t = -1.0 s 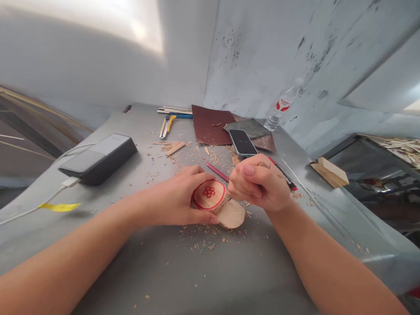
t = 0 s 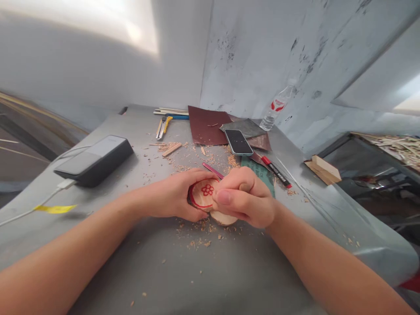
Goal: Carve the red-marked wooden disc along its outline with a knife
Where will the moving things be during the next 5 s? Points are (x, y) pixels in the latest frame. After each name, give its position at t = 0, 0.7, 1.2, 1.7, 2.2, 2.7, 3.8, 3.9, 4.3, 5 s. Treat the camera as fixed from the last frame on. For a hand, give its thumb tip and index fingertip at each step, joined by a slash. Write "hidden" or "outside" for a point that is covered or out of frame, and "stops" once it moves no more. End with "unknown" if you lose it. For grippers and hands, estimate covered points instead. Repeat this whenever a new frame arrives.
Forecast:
wooden disc with red flower marking: (205, 193) (207, 195) (208, 191) (202, 172) (202, 150) (209, 147) (203, 158) (204, 157) (203, 153) (194, 162)
wooden-handled carving knife: (241, 188) hidden hidden (229, 169) (231, 160) (234, 158) (221, 182) stops
green sandpaper sheet: (261, 175) hidden hidden hidden hidden hidden (272, 190) (273, 190) (272, 194) (274, 213)
left hand: (203, 216)/(221, 189) (202, 215)/(221, 188) (209, 212)/(221, 183) (200, 155)/(213, 180) (196, 150)/(206, 140) (206, 155)/(204, 129) (207, 172)/(198, 140) (208, 173)/(197, 139) (197, 151)/(198, 139) (182, 146)/(209, 148)
right hand: (217, 201)/(254, 212) (226, 192)/(261, 210) (235, 164)/(258, 190) (211, 179)/(215, 165) (216, 162)/(211, 146) (223, 160)/(216, 140) (242, 172)/(249, 146) (242, 172)/(256, 144) (244, 172)/(256, 149) (226, 166)/(221, 158)

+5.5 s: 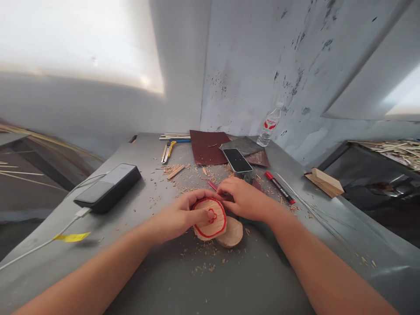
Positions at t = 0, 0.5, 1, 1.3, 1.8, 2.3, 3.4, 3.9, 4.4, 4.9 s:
wooden disc with red flower marking: (209, 218) (210, 221) (209, 226) (209, 224) (209, 225) hidden (208, 225) stops
wooden-handled carving knife: (227, 195) (235, 188) (228, 216) (227, 218) hidden hidden hidden hidden hidden hidden
left hand: (218, 214)/(221, 201) (221, 209)/(220, 205) (218, 212)/(212, 215) (218, 208)/(216, 212) (220, 208)/(220, 210) unknown
right hand: (221, 201)/(222, 202) (225, 181)/(231, 184) (234, 173)/(245, 204) (235, 175)/(248, 202) (241, 200)/(259, 222) (226, 189)/(243, 209) (232, 184)/(246, 202) (220, 207)/(243, 224) (229, 181)/(243, 199) (222, 203)/(241, 220)

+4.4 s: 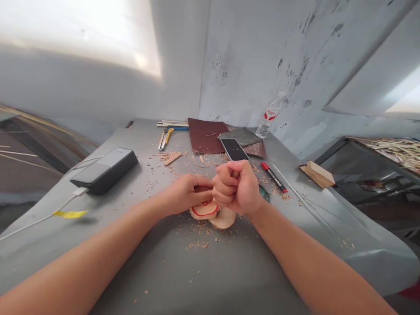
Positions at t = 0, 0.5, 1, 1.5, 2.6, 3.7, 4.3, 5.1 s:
wooden disc with red flower marking: (204, 208) (202, 208) (200, 209) (202, 209) (199, 209) (200, 201) stops
left hand: (214, 195)/(210, 201) (210, 195)/(205, 200) (211, 195)/(213, 200) (211, 196)/(205, 202) (209, 195)/(207, 193) (203, 220)/(216, 204) (199, 216)/(214, 184) (200, 218)/(220, 199)
right hand: (224, 165)/(237, 183) (216, 184)/(234, 202) (218, 192)/(238, 212) (212, 164)/(226, 184) (212, 179)/(230, 197) (217, 188)/(235, 207) (243, 164)/(249, 188) (229, 184)/(245, 205)

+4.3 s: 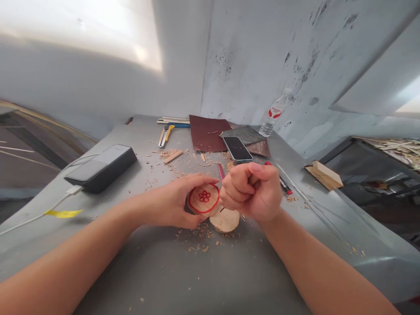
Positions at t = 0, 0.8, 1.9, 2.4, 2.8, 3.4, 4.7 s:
wooden disc with red flower marking: (204, 199) (204, 202) (200, 203) (205, 199) (197, 201) (202, 201) (194, 202)
left hand: (200, 219)/(216, 185) (201, 221)/(223, 201) (206, 220)/(219, 207) (205, 217)/(219, 200) (202, 218)/(221, 198) (199, 218)/(212, 207) (199, 217)/(210, 205)
right hand: (250, 165)/(255, 190) (235, 187)/(251, 210) (210, 193)/(231, 212) (247, 174)/(256, 201) (214, 198)/(230, 219) (219, 169)/(232, 195) (197, 188)/(220, 212)

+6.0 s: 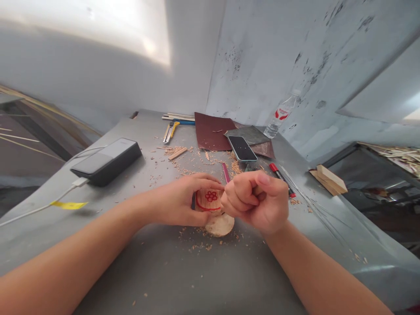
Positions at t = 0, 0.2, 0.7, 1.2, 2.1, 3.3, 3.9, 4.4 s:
wooden disc with red flower marking: (210, 199) (208, 199) (208, 199) (207, 199) (208, 199) (206, 178) (211, 177) (211, 174)
left hand: (217, 218)/(223, 205) (213, 219)/(226, 204) (210, 218)/(224, 201) (214, 215)/(222, 209) (207, 216)/(222, 209) (208, 173)/(222, 174) (212, 177)/(224, 179) (212, 175)/(224, 179)
right hand: (256, 171)/(259, 202) (245, 188)/(253, 215) (253, 170)/(258, 199) (252, 178)/(254, 207) (258, 173)/(261, 202) (218, 187)/(223, 184) (222, 183)/(221, 183) (222, 179)/(220, 181)

